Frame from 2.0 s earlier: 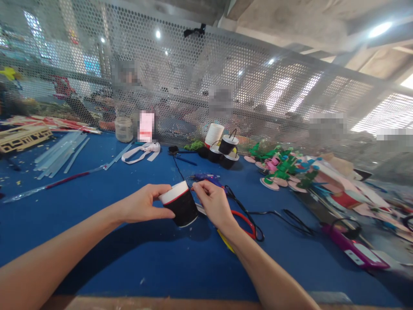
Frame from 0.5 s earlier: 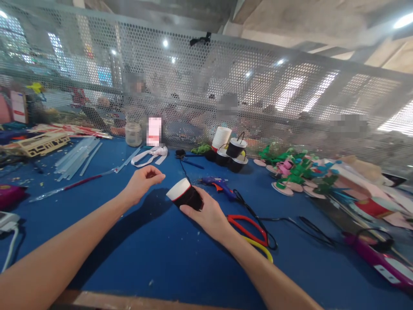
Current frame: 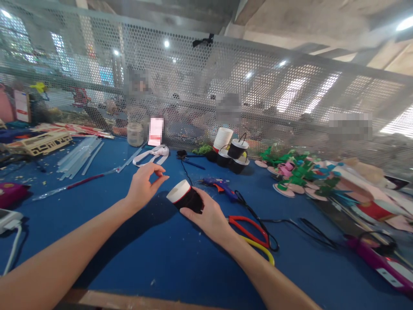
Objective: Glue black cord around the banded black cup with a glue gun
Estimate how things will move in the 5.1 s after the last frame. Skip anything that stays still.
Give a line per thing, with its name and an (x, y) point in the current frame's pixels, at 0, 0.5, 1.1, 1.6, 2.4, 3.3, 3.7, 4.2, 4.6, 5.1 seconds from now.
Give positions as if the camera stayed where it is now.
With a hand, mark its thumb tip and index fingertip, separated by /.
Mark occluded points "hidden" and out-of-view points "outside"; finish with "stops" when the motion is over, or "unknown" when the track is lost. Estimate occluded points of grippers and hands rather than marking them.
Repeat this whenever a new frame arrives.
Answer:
black paper cup with red band: (185, 197) (184, 198) (185, 199) (186, 200) (192, 227) (185, 225) (178, 211) (180, 211) (183, 221) (179, 209)
black cord: (185, 171) (185, 171) (185, 171) (185, 171) (191, 179) (187, 180) (187, 180) (187, 180) (186, 181) (182, 176)
left hand: (167, 176)/(164, 175) (168, 176)/(161, 176) (165, 179)/(163, 173) (188, 205)/(184, 200) (190, 233)/(189, 228) (191, 204)/(181, 224) (182, 193)/(178, 212) (182, 194)/(172, 211) (186, 201)/(173, 217) (181, 190)/(175, 209)
right hand: (182, 208)/(189, 188) (181, 210)/(188, 188) (182, 210)/(188, 187) (179, 214)/(188, 188) (196, 193)/(193, 194) (207, 181)/(207, 190) (228, 183)/(227, 180) (223, 190)/(221, 179) (194, 195)/(186, 197) (216, 170)/(212, 174)

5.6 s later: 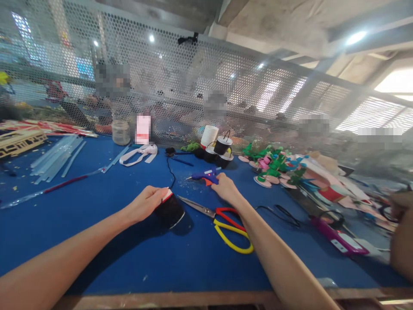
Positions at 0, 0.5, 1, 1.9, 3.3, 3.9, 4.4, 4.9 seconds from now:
black paper cup with red band: (170, 209) (165, 198) (164, 204) stops
blue hot glue gun: (208, 177) (205, 186) (198, 203) (195, 206) (201, 203) (196, 208) (200, 203) (202, 194)
left hand: (170, 188)/(167, 208) (166, 185)/(155, 200) (166, 184)/(157, 201) (167, 186)/(160, 202) (167, 188)/(161, 204) (167, 188)/(160, 204) (168, 188)/(160, 204) (167, 189)/(163, 204)
right hand: (212, 184)/(212, 178) (200, 198)/(196, 197) (194, 210)/(194, 213) (194, 212)/(194, 216) (196, 210)/(200, 218) (195, 215)/(189, 215) (195, 211)/(197, 219) (195, 203)/(203, 213)

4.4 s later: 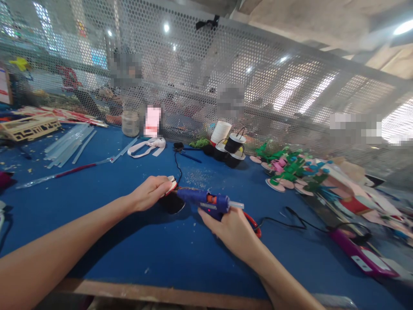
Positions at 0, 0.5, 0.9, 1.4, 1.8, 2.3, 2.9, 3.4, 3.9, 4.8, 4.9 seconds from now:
black paper cup with red band: (171, 198) (172, 197) (173, 197) (172, 197) (170, 197) (172, 197) (179, 210) (177, 207) (176, 207) (178, 207) (179, 207)
black cord: (179, 170) (179, 170) (179, 170) (179, 170) (179, 170) (179, 170) (184, 167) (189, 168) stops
blue hot glue gun: (208, 201) (210, 192) (210, 192) (214, 187) (219, 171) (220, 174) (223, 180) stops
left hand: (174, 182)/(166, 198) (173, 182)/(169, 198) (173, 183)/(169, 197) (173, 181)/(165, 196) (172, 183)/(163, 195) (172, 183)/(163, 198) (182, 195)/(166, 209) (180, 185)/(171, 205) (181, 183)/(169, 203) (180, 186)/(169, 203) (181, 187)/(170, 204)
right hand: (201, 209)/(203, 217) (201, 200)/(209, 211) (201, 201)/(208, 210) (206, 197)/(211, 198) (216, 173)/(222, 184) (199, 170)/(197, 184) (187, 180)/(186, 183) (200, 174)/(197, 179) (201, 174)/(199, 179) (199, 174)/(197, 181) (198, 175)/(196, 181)

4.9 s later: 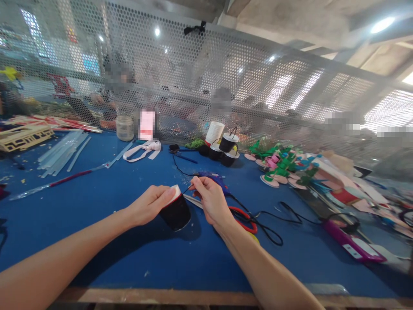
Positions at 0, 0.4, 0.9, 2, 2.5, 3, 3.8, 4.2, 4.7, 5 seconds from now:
black paper cup with red band: (176, 209) (178, 211) (178, 213) (178, 193) (184, 210) (185, 213) (183, 227) (176, 210) (176, 201) (175, 201)
black cord: (183, 173) (180, 174) (178, 175) (172, 165) (180, 175) (175, 176) (169, 166) stops
blue hot glue gun: (217, 181) (217, 181) (217, 181) (217, 181) (217, 181) (217, 181) hidden hidden (212, 179) (219, 165)
left hand: (176, 190)/(167, 207) (173, 192)/(170, 211) (174, 193)/(169, 212) (177, 197)/(181, 192) (181, 212)/(183, 210) (183, 211)/(180, 211) (183, 226)/(182, 225) (176, 209)/(177, 207) (174, 203)/(173, 202) (171, 205)/(171, 205)
right hand: (193, 176)/(192, 183) (187, 180)/(186, 187) (179, 186)/(181, 196) (183, 187)/(180, 182) (190, 179)/(188, 182) (187, 181)/(179, 189) (176, 148)/(178, 162) (199, 161)/(195, 168) (220, 189)/(218, 185) (220, 180)/(221, 171)

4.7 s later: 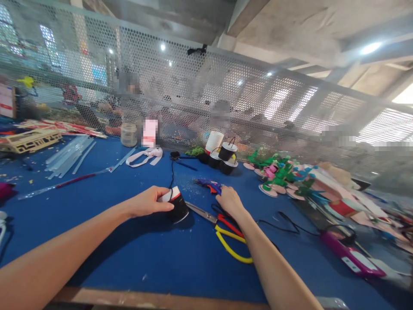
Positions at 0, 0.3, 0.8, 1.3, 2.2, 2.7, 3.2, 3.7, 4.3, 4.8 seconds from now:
black paper cup with red band: (176, 205) (176, 205) (173, 196) stops
blue hot glue gun: (212, 186) (219, 172) (201, 194) (197, 203) (197, 204) (196, 205) (201, 201) stops
right hand: (219, 196)/(218, 192) (219, 186)/(220, 178) (194, 203)/(195, 207) (192, 208)/(195, 213) (191, 210)/(194, 214) (193, 210)/(195, 216) (194, 208)/(196, 215) stops

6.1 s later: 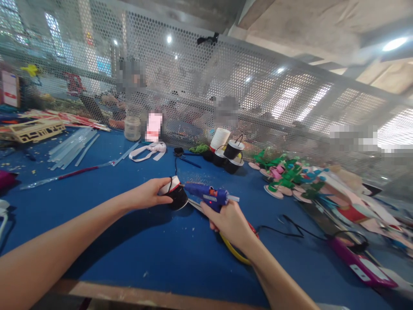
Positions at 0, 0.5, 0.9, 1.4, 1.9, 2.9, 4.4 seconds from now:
black cord: (176, 166) (176, 166) (176, 166) (176, 166) (176, 166) (176, 166) (191, 170)
blue hot glue gun: (209, 194) (209, 194) (209, 195) (206, 200) (208, 195) (213, 182) hidden
right hand: (201, 202)/(206, 213) (200, 201)/(206, 214) (201, 202)/(206, 215) (198, 208)/(200, 214) (200, 201)/(203, 211) (211, 180)/(219, 188) (197, 183)/(198, 185)

